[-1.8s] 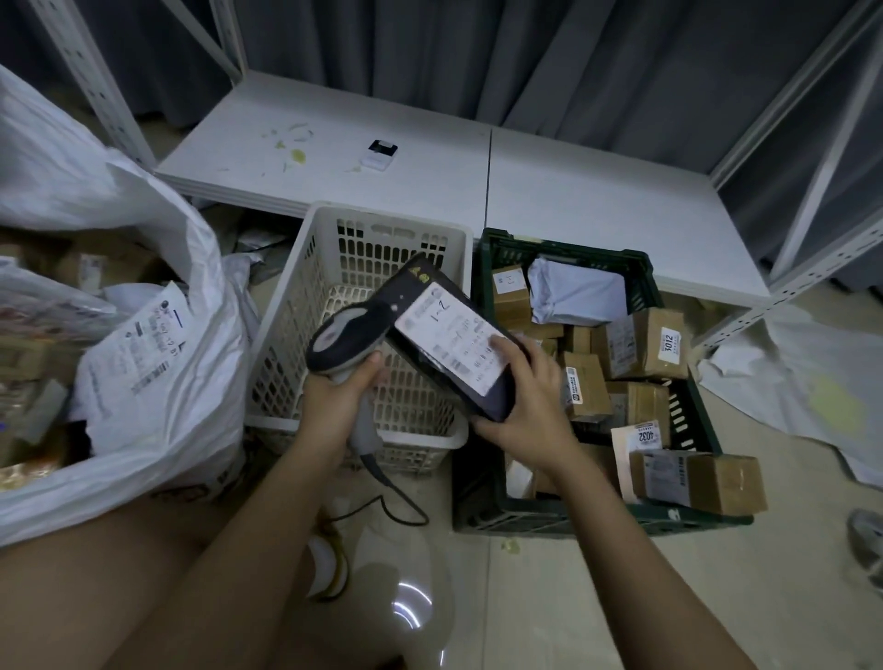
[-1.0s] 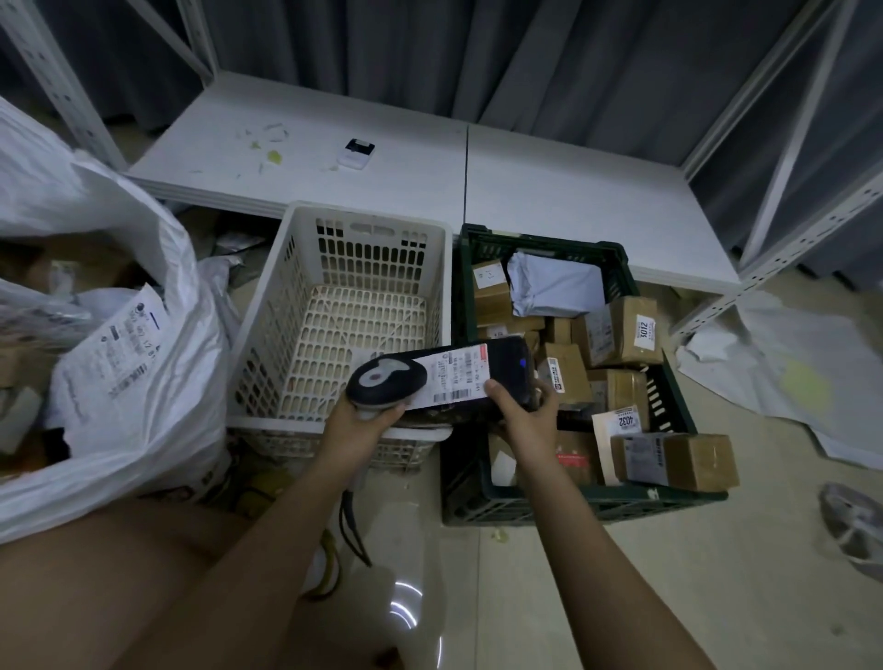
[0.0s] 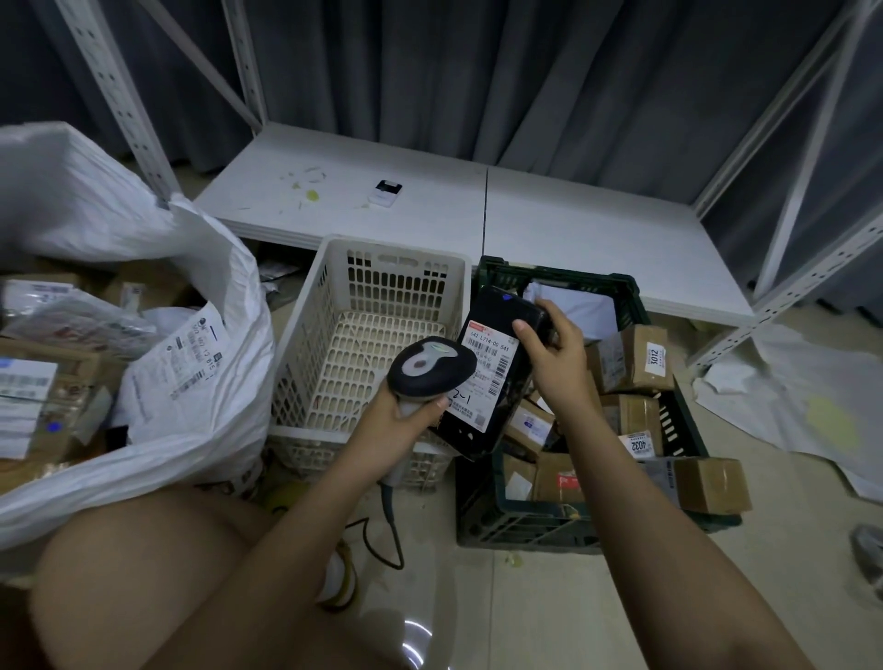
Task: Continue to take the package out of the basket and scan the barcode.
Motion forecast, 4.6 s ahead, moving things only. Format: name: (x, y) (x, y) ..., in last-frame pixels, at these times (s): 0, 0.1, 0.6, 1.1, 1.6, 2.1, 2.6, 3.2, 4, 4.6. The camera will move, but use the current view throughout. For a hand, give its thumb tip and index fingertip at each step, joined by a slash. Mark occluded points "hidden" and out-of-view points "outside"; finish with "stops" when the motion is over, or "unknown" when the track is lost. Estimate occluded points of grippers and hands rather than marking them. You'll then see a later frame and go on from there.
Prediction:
handheld barcode scanner: (430, 370) (433, 371) (434, 372) (437, 369) (216, 216) outside outside (52, 199) (464, 382) (433, 384)
black package with white label: (490, 370) (491, 370) (493, 373) (494, 372) (369, 216) (33, 199) (128, 328) stops
cardboard box with white and purple tape: (530, 426) (530, 426) (530, 426) (530, 426) (530, 426) (530, 426) (530, 426) (530, 426) (530, 426) (528, 391)
left hand: (455, 398)/(428, 370) (453, 401)/(430, 376) (449, 403)/(430, 370) (464, 398)/(437, 375) (270, 251)/(243, 228) outside outside (99, 239)/(89, 225) (476, 410)/(467, 385) (447, 405)/(442, 390)
right hand: (516, 320)/(527, 302) (516, 321)/(527, 303) (524, 322)/(536, 302) (520, 319)/(534, 301) (411, 121)/(450, 76) outside/(1, 54) (196, 243)/(218, 171) (286, 181)/(284, 180) (548, 446)/(549, 437) (516, 415)/(553, 386)

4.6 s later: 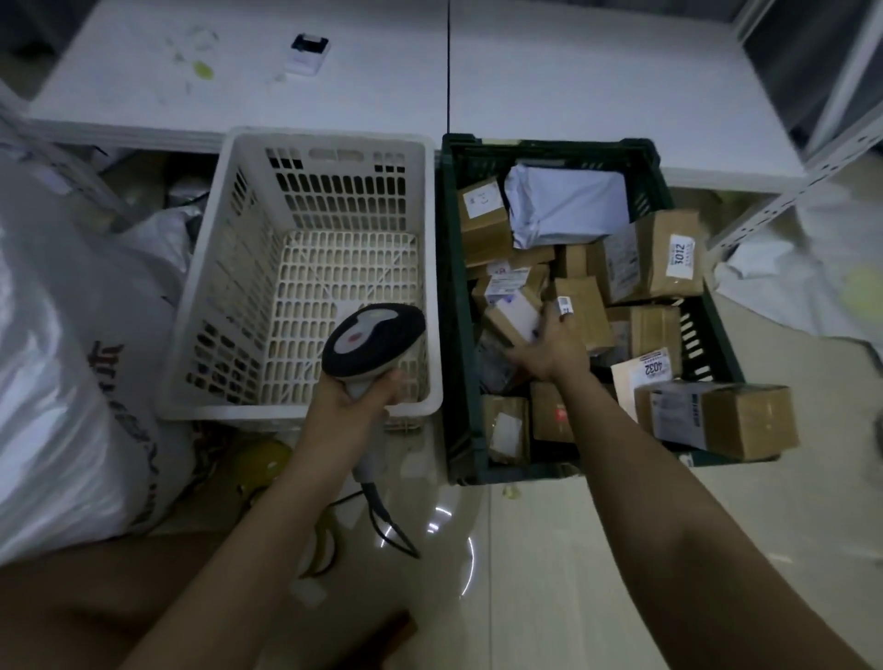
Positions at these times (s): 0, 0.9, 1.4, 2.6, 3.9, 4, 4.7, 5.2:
handheld barcode scanner: (373, 343) (308, 349) (388, 354) hidden (452, 326) (458, 332) (418, 349) (349, 341)
cardboard box with white and purple tape: (515, 318) (469, 314) (487, 300) outside outside stops
slim cardboard box marked 1-3: (582, 314) (582, 314) (582, 314) (582, 314) (582, 314) (582, 314) (566, 319) (493, 284)
left hand: (395, 369)/(387, 348) (339, 391)/(327, 365) (410, 400)/(380, 334) unknown
right hand: (500, 350)/(546, 307) (497, 298)/(519, 232) (514, 281)/(530, 214) unknown

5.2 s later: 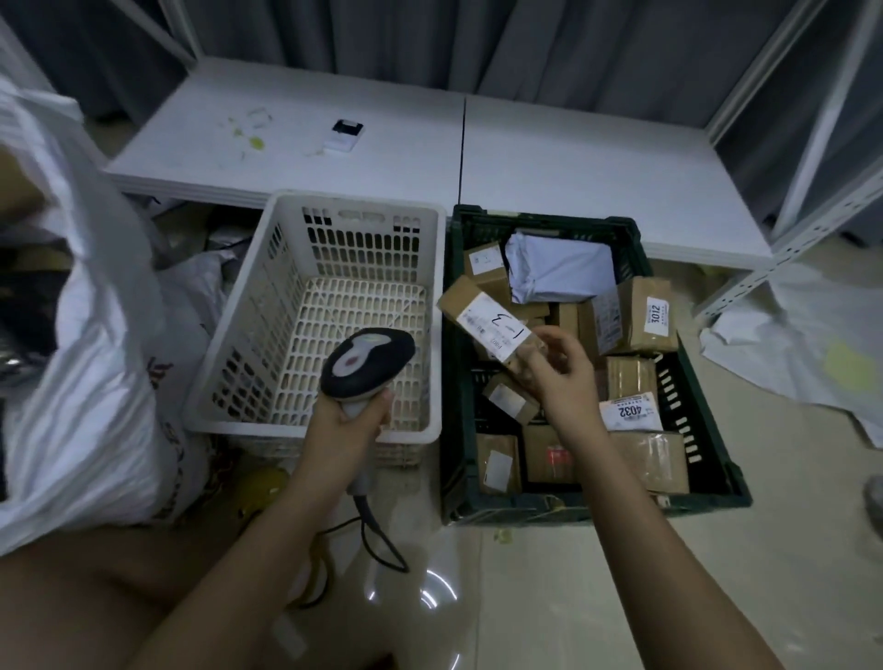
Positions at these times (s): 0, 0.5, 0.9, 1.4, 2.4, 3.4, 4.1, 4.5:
handheld barcode scanner: (367, 365) (294, 359) (294, 349) (355, 376) (290, 334) outside (391, 372) (392, 382)
slim cardboard box marked 1-3: (491, 326) (390, 372) (424, 333) (424, 328) (404, 276) (102, 256) stops
peach mailer labeled 4032: (631, 413) (631, 413) (631, 413) (631, 413) (631, 413) (631, 413) (631, 413) (544, 449)
left hand: (387, 392)/(380, 373) (327, 382)/(292, 346) (320, 375)/(295, 341) (366, 408)/(347, 371) (311, 365)/(290, 319) outside (410, 399)/(389, 364) (413, 407)/(391, 378)
right hand: (518, 346)/(524, 332) (418, 369)/(422, 349) (440, 343)/(455, 331) (439, 339)/(457, 318) (408, 298)/(428, 272) (283, 264)/(276, 236) (536, 440)/(550, 418) (554, 442)/(559, 437)

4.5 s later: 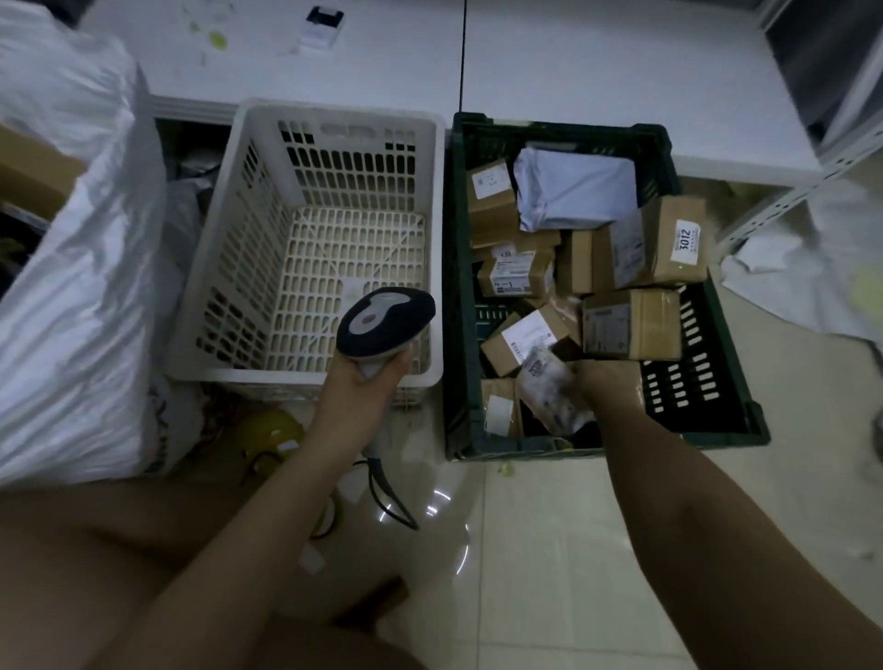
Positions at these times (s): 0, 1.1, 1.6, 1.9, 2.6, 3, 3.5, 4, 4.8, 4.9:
handheld barcode scanner: (385, 325) (223, 320) (278, 322) (324, 338) (335, 341) (331, 339) (64, 230) outside (397, 312) (399, 315)
peach mailer labeled 4032: (552, 391) (369, 321) (417, 282) (415, 315) (421, 311) (423, 309) (331, 163) (195, 190) (6, 227) (6, 227)
left hand: (409, 352)/(384, 320) (280, 342)/(253, 327) (317, 359)/(299, 335) (348, 379)/(320, 329) (357, 376)/(324, 327) (354, 375)/(323, 325) (130, 277)/(61, 204) outside (423, 348)/(404, 313) (427, 347)/(400, 315)
right hand: (561, 381)/(567, 376) (355, 404)/(366, 371) (450, 300)/(448, 307) (435, 316)/(427, 315) (437, 313)/(430, 309) (438, 312)/(433, 306) (327, 169)/(307, 157) outside (530, 380)/(530, 383) (523, 378)/(520, 373)

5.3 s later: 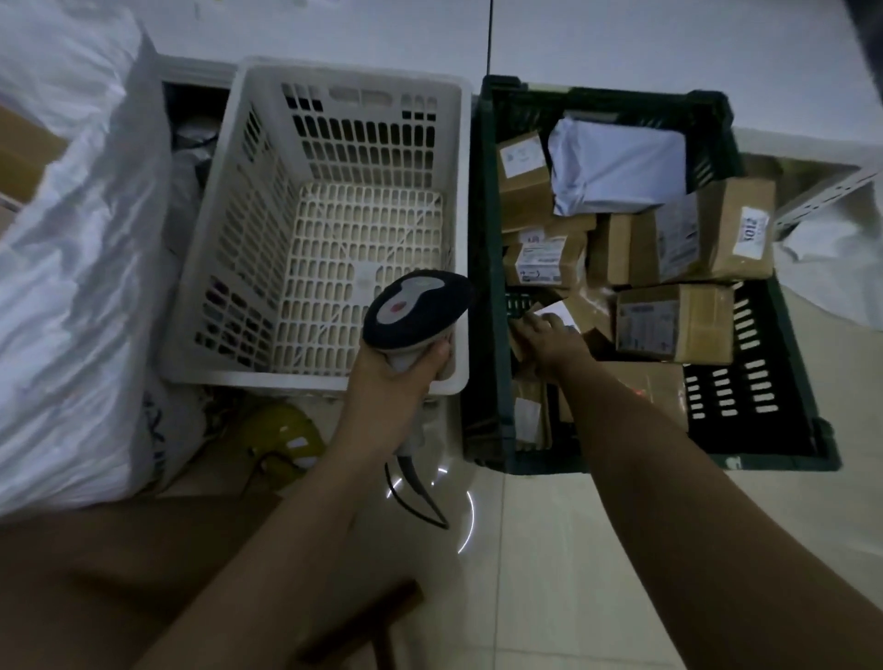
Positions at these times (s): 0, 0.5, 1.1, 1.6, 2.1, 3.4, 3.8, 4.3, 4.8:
handheld barcode scanner: (415, 312) (400, 296) (364, 306) (311, 329) (290, 317) (360, 351) (350, 346) outside hidden
cardboard box with small blue-white label: (552, 323) (590, 274) (485, 358) (440, 323) (422, 353) (456, 273) (448, 263) hidden hidden
left hand: (444, 344)/(419, 315) (433, 329)/(403, 299) (414, 344)/(361, 292) (355, 362)/(313, 319) (333, 353)/(288, 306) (384, 403)/(352, 334) (377, 402)/(342, 330) outside unknown
right hand: (527, 367)/(519, 319) (575, 281)/(610, 256) (546, 276)/(565, 246) (496, 326)/(526, 295) (489, 335)/(485, 303) (519, 272)/(533, 242) (515, 256)/(530, 226) outside unknown

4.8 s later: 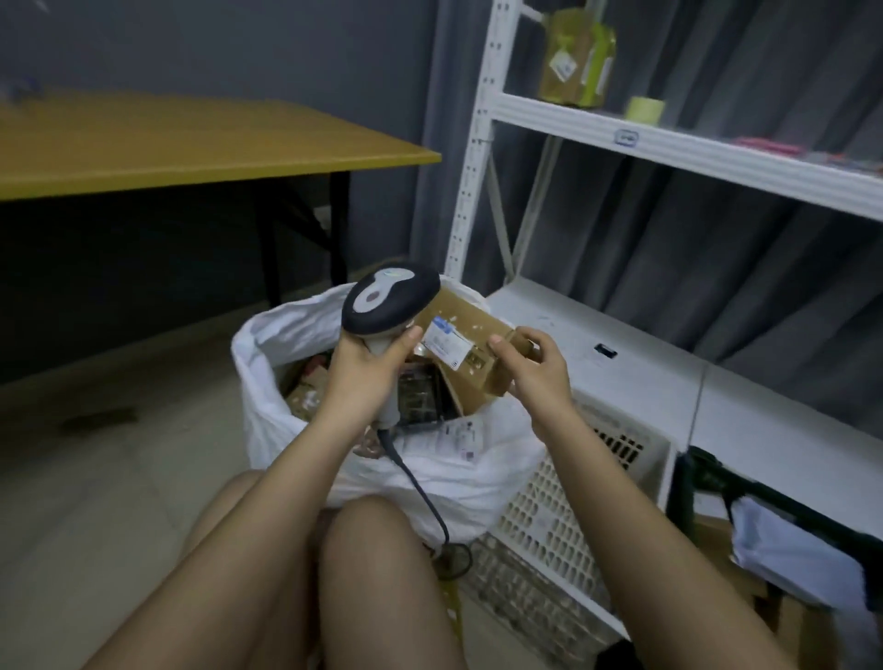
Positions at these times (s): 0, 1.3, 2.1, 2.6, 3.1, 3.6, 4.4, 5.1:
handheld barcode scanner: (389, 300) (343, 314) (718, 523) (668, 596) (645, 586) (659, 580) (611, 526) (572, 492)
cardboard box with small blue-white label: (466, 348) (386, 390) stops
cardboard box with large shipping label: outside outside outside outside outside (800, 623) (695, 587) (658, 533)
left hand: (424, 322)/(391, 300) (373, 335)/(349, 311) (742, 565)/(718, 527) (680, 636)/(677, 596) (665, 622)/(642, 585) (674, 618)/(667, 585) (633, 562)/(620, 531) (596, 513)/(574, 484)
right hand: (493, 337)/(510, 331) (400, 387)/(402, 353) (763, 658)/(760, 637) outside outside (784, 662)/(848, 628) (733, 575)/(739, 568) (665, 560)/(700, 517)

